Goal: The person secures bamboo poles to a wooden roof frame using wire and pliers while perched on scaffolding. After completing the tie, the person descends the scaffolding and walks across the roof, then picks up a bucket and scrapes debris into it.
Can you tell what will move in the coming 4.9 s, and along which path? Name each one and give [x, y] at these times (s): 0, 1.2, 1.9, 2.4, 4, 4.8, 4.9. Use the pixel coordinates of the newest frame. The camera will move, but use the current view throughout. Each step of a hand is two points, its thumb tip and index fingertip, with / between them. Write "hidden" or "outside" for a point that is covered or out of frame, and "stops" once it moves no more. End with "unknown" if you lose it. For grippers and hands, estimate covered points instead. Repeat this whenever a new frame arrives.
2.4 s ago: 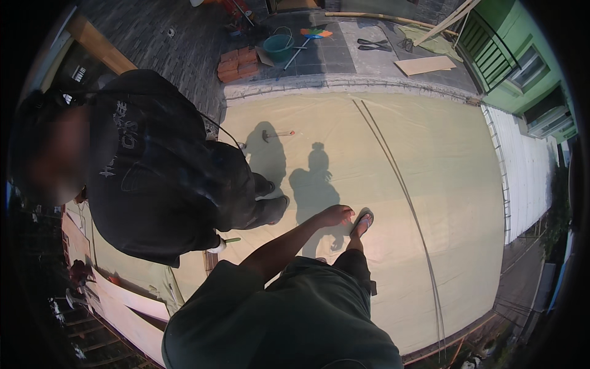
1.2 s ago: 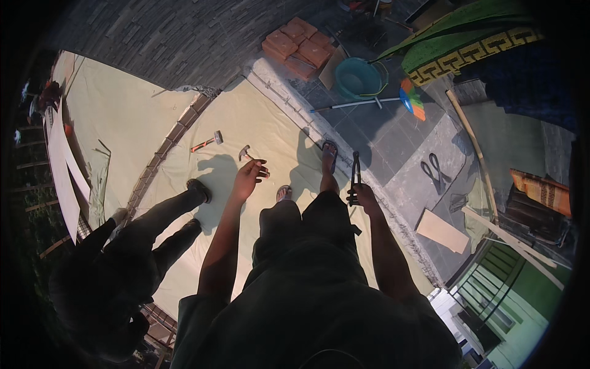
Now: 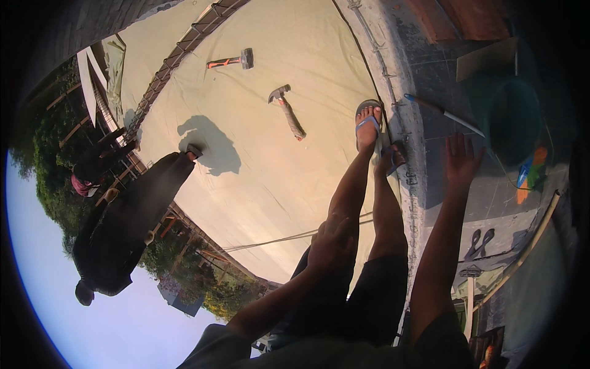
teal bucket with yellow handle: [510, 120] [282, 254] [202, 254] [224, 230] [82, 59] hidden hidden
left hand: [350, 240]/[348, 218] [245, 293]/[224, 270] [193, 258]/[203, 256] [221, 239]/[228, 231] [81, 67]/[87, 65] unknown
right hand: [480, 141]/[467, 136] [297, 283]/[286, 265] [187, 222]/[184, 202] [138, 142]/[147, 128] unknown

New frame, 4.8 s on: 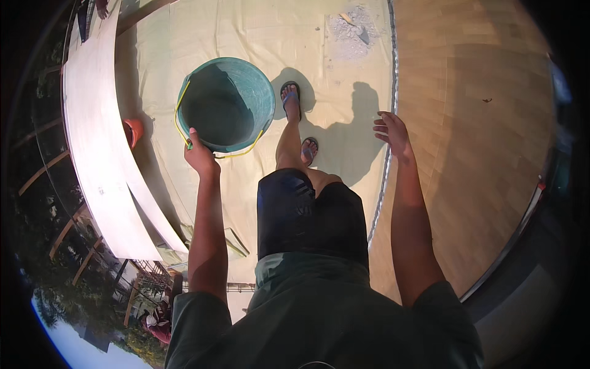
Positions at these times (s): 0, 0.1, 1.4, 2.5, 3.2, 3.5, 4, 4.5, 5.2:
teal bucket with yellow handle: [226, 105] [239, 92] [280, 51] [278, 50] [281, 47] [279, 47] [281, 46] [324, 23] [330, 24]
trowel with wooden handle: [356, 28] [356, 28] [356, 28] [356, 28] [356, 28] [356, 28] [361, 34] [381, 51] [372, 47]
left hand: [194, 131]/[201, 133] [202, 110]/[209, 113] [262, 27]/[256, 34] [254, 35]/[251, 43] [258, 32]/[256, 38] [255, 33]/[254, 39] [252, 33]/[251, 39] outside/[308, 5] [341, 0]/[336, 5]
right hand: [388, 128]/[382, 126] [382, 114]/[377, 113] [304, 110]/[303, 108] [328, 74]/[327, 62] [315, 28]/[318, 26] [306, 26]/[307, 26] [353, 34]/[357, 33] [375, 56]/[380, 56] [367, 52]/[372, 51]

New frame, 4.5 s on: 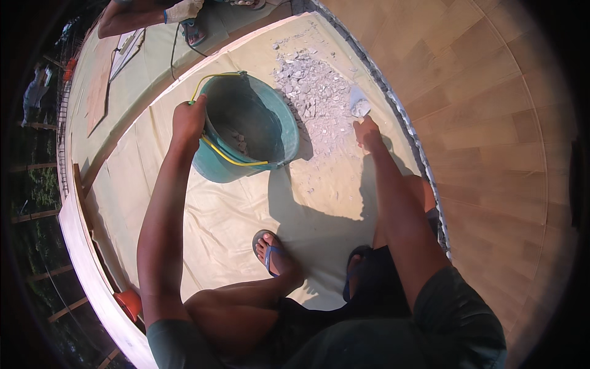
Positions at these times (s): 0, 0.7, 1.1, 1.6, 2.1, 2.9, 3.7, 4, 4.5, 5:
teal bucket with yellow handle: [245, 125] [255, 121] [255, 120] [256, 117] [254, 117] [253, 124] [254, 118] stops
trowel with wooden handle: [360, 111] [344, 111] [337, 118] [302, 124] [338, 90] [358, 148] [371, 140] [348, 144] [300, 119] [340, 118]
pile of grey concrete debris: [313, 88] [313, 88] [313, 91] [310, 91] [305, 92] [306, 99] [306, 99] [306, 99] [302, 89] [303, 90]
left hand: [204, 94]/[204, 111] [243, 69]/[244, 81] [244, 64]/[245, 75] [244, 62]/[244, 73] [242, 62]/[242, 73] [247, 69]/[245, 81] [248, 62]/[247, 72] stops
right hand: [356, 122]/[363, 117] [343, 124]/[349, 115] [336, 130]/[340, 121] [313, 141]/[316, 128] [340, 99]/[344, 100] [355, 157]/[360, 158] [358, 152]/[366, 152] [344, 153]/[346, 158] [304, 136]/[314, 126] [345, 124]/[347, 128]

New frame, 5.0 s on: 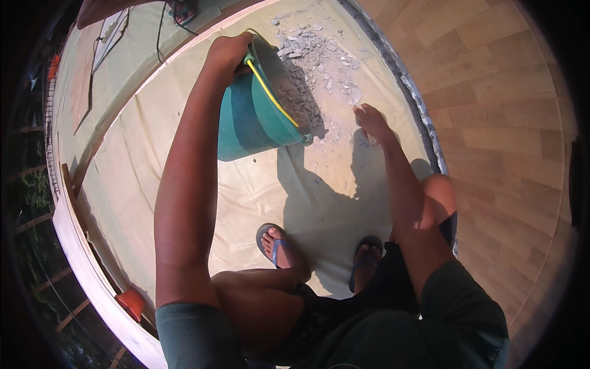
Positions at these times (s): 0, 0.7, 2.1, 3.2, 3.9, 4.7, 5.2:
teal bucket with yellow handle: [259, 101] [262, 99] [260, 103] [261, 108] [208, 147] [248, 90] [245, 98]
trowel with wooden handle: [354, 101] [387, 82] [349, 151] [318, 117] [382, 100] [336, 68] [301, 92]
pile of grey concrete debris: [315, 69] [316, 70] [316, 70] [306, 67] [308, 65] [304, 56] [294, 51]
left hand: [252, 36]/[250, 50] [257, 31]/[254, 44] [257, 37]/[255, 48] [252, 43]/[250, 56] [148, 164]/[165, 161] [210, 51]/[212, 65] [218, 51]/[216, 65]
right hand: [356, 108]/[358, 112] [378, 93]/[385, 91] [335, 165]/[341, 166] [321, 134]/[324, 122] [382, 122]/[383, 116] [331, 65]/[333, 71] [317, 103]/[317, 92]

